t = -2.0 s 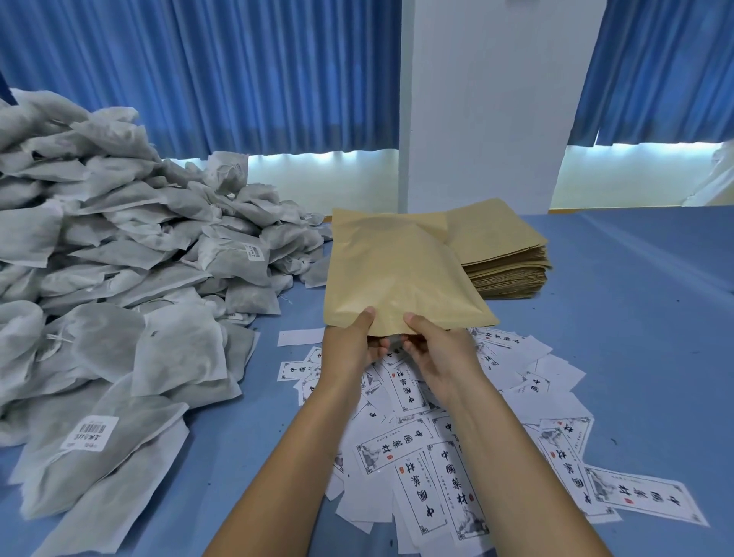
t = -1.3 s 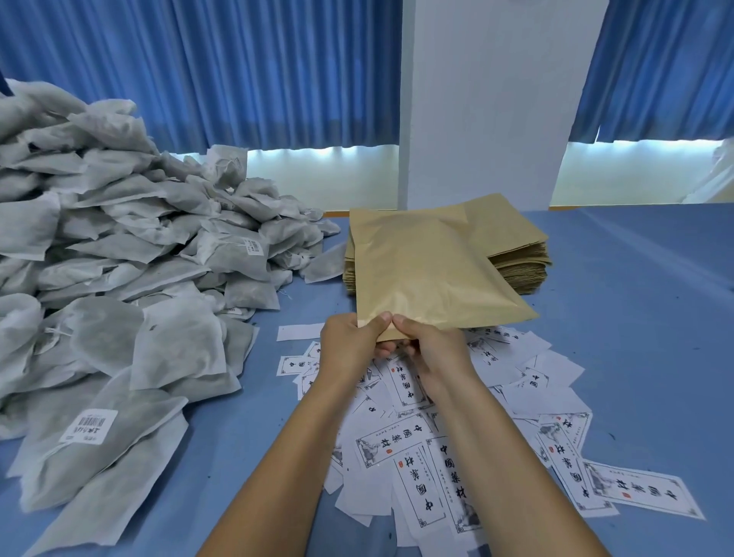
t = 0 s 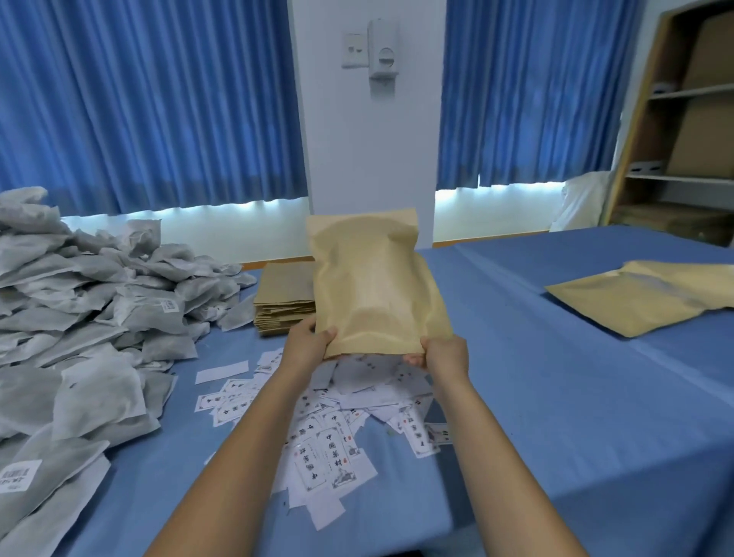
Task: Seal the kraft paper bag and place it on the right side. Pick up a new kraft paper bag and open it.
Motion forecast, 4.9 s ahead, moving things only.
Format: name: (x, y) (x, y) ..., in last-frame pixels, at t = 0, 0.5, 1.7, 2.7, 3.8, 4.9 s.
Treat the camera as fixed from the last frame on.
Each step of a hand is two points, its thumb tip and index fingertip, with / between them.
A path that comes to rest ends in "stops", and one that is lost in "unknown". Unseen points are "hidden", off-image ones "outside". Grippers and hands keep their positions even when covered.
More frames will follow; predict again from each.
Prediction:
kraft paper bag: (373, 287) (548, 275) (438, 274) stops
kraft paper bag: hidden hidden (319, 292) (300, 299) (293, 301) (270, 275)
left hand: (332, 328)/(329, 316) (495, 308)/(495, 305) (318, 337)/(324, 321) (299, 343)/(301, 335) (296, 325)/(294, 340) (234, 329)/(256, 293)
right hand: (429, 347)/(421, 338) (566, 332)/(565, 322) (330, 326)/(324, 322) (305, 341)/(300, 336) (312, 338)/(308, 346) (321, 333)/(307, 312)

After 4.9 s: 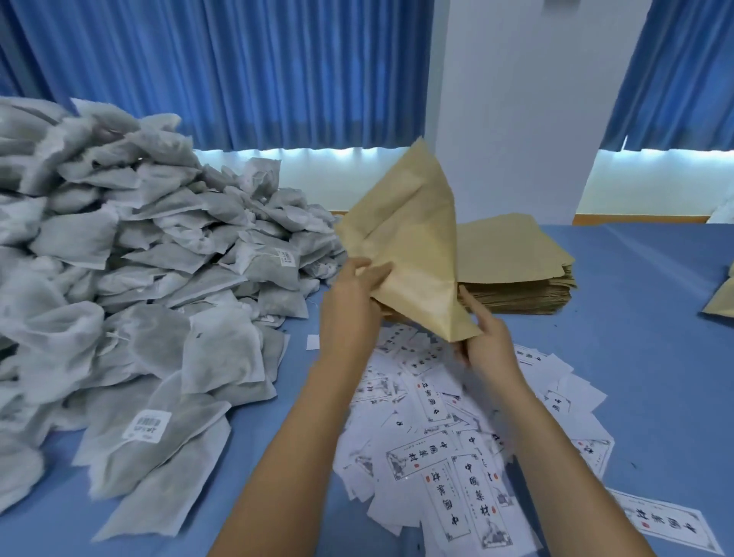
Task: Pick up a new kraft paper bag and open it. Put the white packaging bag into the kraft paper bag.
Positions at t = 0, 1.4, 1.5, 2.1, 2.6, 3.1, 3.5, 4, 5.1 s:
kraft paper bag: (407, 243) (426, 278) (428, 277) (387, 271) (426, 280) (425, 278) (413, 273) (404, 276) (400, 289)
white sachet: (221, 346) (284, 320) (290, 321) hidden hidden hidden hidden hidden hidden
white sachet: hidden (310, 349) (310, 349) (310, 349) (391, 357) (463, 365) hidden hidden hidden
white sachet with barcode tag: (155, 436) (155, 436) (155, 436) (155, 436) (155, 436) (155, 436) (155, 436) (155, 436) (191, 396)
left hand: (360, 304)/(390, 264) (277, 340)/(260, 296) (294, 331)/(282, 289) (408, 305)/(401, 298) (327, 331)/(326, 316) (430, 367)/(453, 332) (417, 303)/(413, 290) (385, 334)/(400, 343) (234, 420)/(214, 367)
right hand: (457, 324)/(445, 296) (452, 317)/(440, 318) (450, 316)/(436, 316) (421, 330)/(409, 304) (448, 324)/(431, 324) (435, 345)/(426, 339) (428, 342)/(430, 345) (427, 334)/(414, 330) (423, 334)/(412, 331)

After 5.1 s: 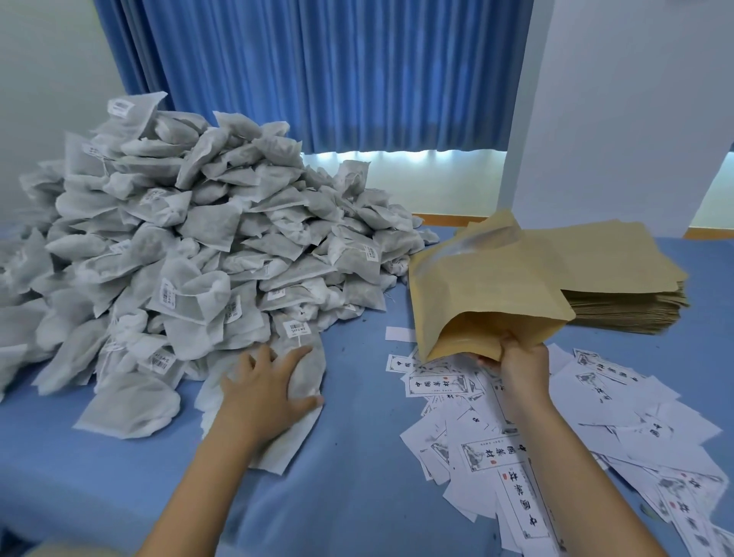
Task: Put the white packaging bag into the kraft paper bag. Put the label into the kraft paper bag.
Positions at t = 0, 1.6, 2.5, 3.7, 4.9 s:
kraft paper bag: (484, 289) (452, 282) (564, 280) (571, 270) (527, 292)
left hand: (324, 391)/(308, 343) (472, 308)/(458, 301) (450, 394)/(452, 370) (562, 292)/(548, 275) (505, 318)/(518, 349)
right hand: (505, 336)/(494, 333) (489, 356)/(472, 311) (577, 320)/(564, 314) (564, 330)/(553, 320) (550, 327)/(535, 320)

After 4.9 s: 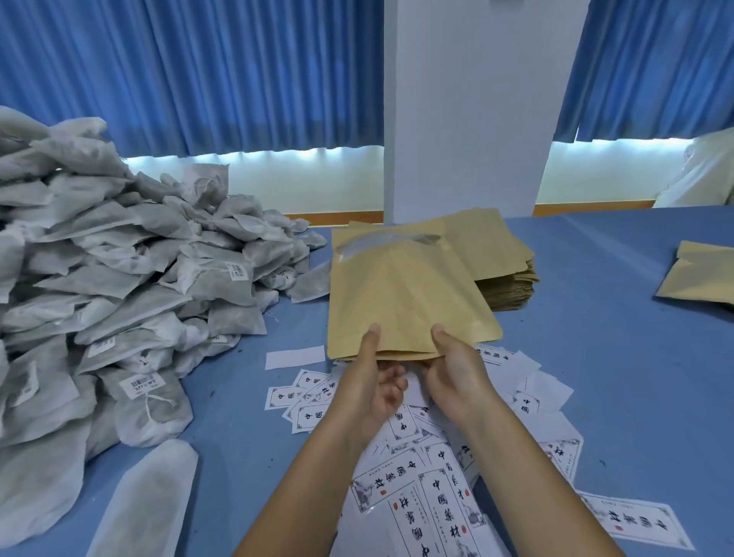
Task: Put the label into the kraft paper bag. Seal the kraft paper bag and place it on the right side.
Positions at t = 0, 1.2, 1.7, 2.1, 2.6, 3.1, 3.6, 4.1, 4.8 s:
kraft paper bag: (401, 293) (385, 292) (387, 292) (393, 292) (413, 291) (410, 293) (395, 288) (423, 263) (696, 247)
left hand: (382, 326)/(399, 357) (361, 330)/(368, 336) (367, 332)/(376, 340) (377, 335)/(391, 350) (383, 339)/(388, 348) (374, 337)/(379, 345) (353, 333)/(357, 341) (369, 311)/(368, 292) (678, 278)/(629, 254)
right hand: (428, 325)/(414, 320) (416, 334)/(421, 336) (409, 336)/(411, 336) (394, 342)/(394, 341) (393, 345)/(391, 346) (407, 337)/(413, 332) (468, 328)/(463, 337) (505, 321)/(487, 309) outside/(733, 290)

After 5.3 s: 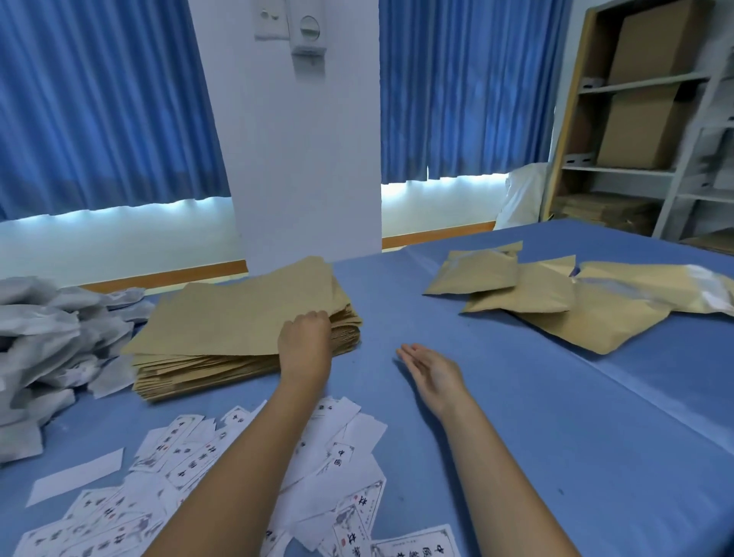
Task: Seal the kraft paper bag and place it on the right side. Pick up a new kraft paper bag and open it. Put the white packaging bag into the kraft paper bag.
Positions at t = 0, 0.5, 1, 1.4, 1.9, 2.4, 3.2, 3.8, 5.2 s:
kraft paper bag: (241, 310) (216, 349) (174, 371) (182, 368) (169, 357) (89, 329) (149, 354) (154, 358) (159, 357)
left hand: (308, 333)/(321, 320) (199, 441)/(200, 421) (175, 448)/(178, 444) (191, 432)/(183, 424) (173, 433)/(178, 404) (27, 402)/(76, 368) outside outside (29, 520)/(24, 463)
right hand: (411, 354)/(407, 351) (214, 406)/(210, 394) (178, 432)/(171, 438) (200, 434)/(184, 417) (195, 426)/(179, 416) (183, 401)/(165, 371) (182, 405)/(188, 385) (177, 411)/(191, 393) (178, 402)/(187, 386)

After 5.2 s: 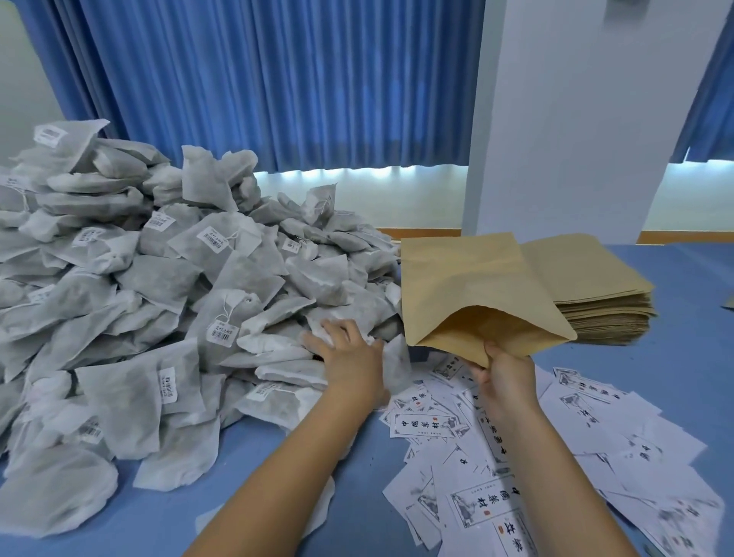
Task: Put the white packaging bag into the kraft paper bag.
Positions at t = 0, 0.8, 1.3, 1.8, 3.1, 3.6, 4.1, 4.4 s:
kraft paper bag: (479, 294) (520, 287) (530, 294) (483, 289) (540, 307) (532, 299) (523, 291) (492, 298)
white sachet: (395, 362) (408, 324) (537, 364) hidden (522, 320) hidden hidden hidden
white sachet: hidden hidden (374, 312) (374, 312) (477, 276) hidden hidden hidden
left hand: (372, 383)/(366, 342) (395, 350)/(385, 328) (527, 382)/(522, 348) (492, 323)/(491, 292) (450, 284)/(457, 262) unknown
right hand: (481, 337)/(482, 325) (529, 334)/(530, 321) (524, 354)/(522, 351) (491, 362)/(498, 312) (517, 356)/(514, 333) unknown

